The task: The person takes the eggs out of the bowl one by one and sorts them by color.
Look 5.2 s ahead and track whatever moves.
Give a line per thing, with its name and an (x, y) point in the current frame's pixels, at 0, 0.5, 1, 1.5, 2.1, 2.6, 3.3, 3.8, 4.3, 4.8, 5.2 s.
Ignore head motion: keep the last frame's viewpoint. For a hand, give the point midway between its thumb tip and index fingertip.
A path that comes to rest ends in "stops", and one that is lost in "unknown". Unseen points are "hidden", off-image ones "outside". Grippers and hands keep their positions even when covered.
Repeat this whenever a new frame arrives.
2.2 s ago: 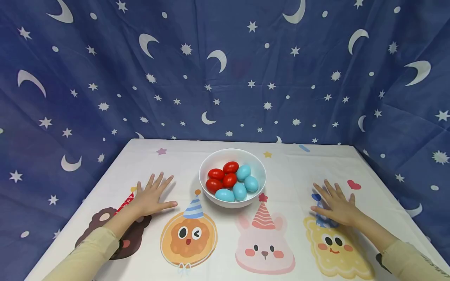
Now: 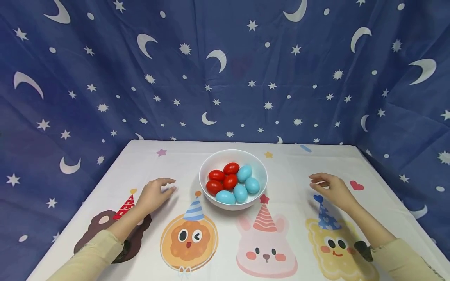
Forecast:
light blue egg: (252, 185) (252, 185) (252, 185) (252, 185) (252, 185) (252, 185) (253, 187) (253, 188) (252, 182) (250, 177) (249, 173)
left hand: (174, 184) (187, 175) (194, 167) (203, 167) stops
right hand: (309, 181) (294, 176) (274, 171) (252, 170) (244, 173) (246, 176) (245, 181) (245, 182) (246, 177) (246, 173) (246, 168)

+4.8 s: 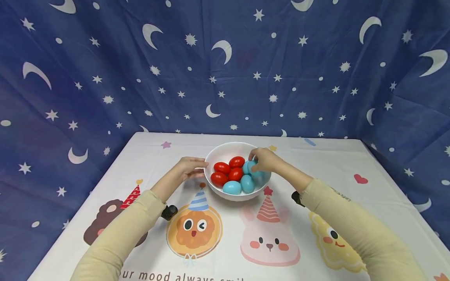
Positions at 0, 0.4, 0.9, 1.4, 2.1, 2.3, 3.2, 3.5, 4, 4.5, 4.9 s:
light blue egg: (254, 169) (253, 165) (258, 159) (273, 158) (278, 160) (278, 163) (277, 170) stops
right hand: (250, 166) (251, 161) (256, 154) (271, 154) (276, 156) (275, 159) (273, 166) (273, 165) (273, 161) (274, 166) (273, 165)

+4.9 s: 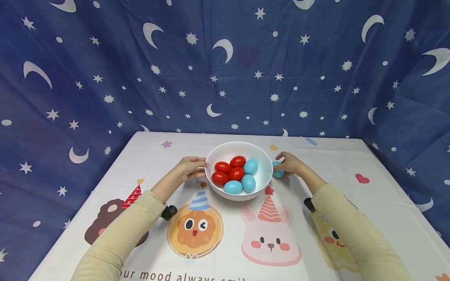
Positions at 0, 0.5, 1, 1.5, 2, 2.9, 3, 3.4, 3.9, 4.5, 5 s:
right hand: (274, 164) (273, 166) (272, 166) (271, 166) (272, 166) (271, 167) (272, 167) (273, 166) (277, 153) (267, 146) (256, 148)

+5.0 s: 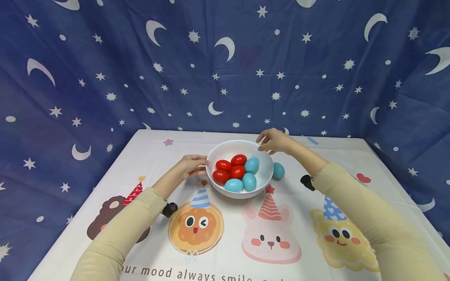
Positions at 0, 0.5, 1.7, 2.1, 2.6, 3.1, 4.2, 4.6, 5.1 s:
light blue egg: (252, 165) (252, 165) (250, 167) (250, 167) (250, 165) (250, 161) (257, 159) (263, 158) (279, 159)
right hand: (257, 146) (248, 153) (248, 170) (249, 170) (248, 167) (247, 162) (252, 158) (260, 156) (276, 155)

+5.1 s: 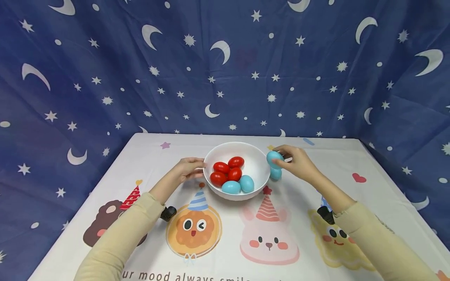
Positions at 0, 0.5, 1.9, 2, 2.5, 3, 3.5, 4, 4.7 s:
light blue egg: (275, 160) (287, 165) (289, 171) (289, 171) (286, 172) stops
right hand: (272, 156) (284, 159) (287, 166) (286, 167) (284, 167) (284, 166) (286, 164) (287, 161) (280, 158)

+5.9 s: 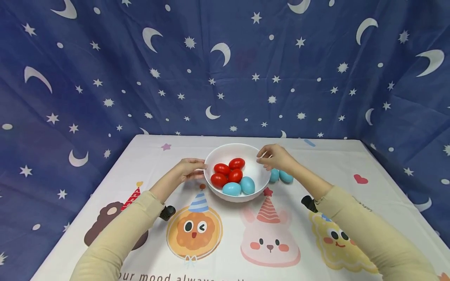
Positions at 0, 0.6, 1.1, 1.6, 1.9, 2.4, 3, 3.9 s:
light blue egg: (247, 186) (247, 186) (247, 186) (247, 186) (248, 186) (248, 184) (248, 178) (258, 165)
right hand: (257, 160) (248, 170) (244, 176) (243, 181) (243, 182) (244, 179) (244, 174) (254, 161)

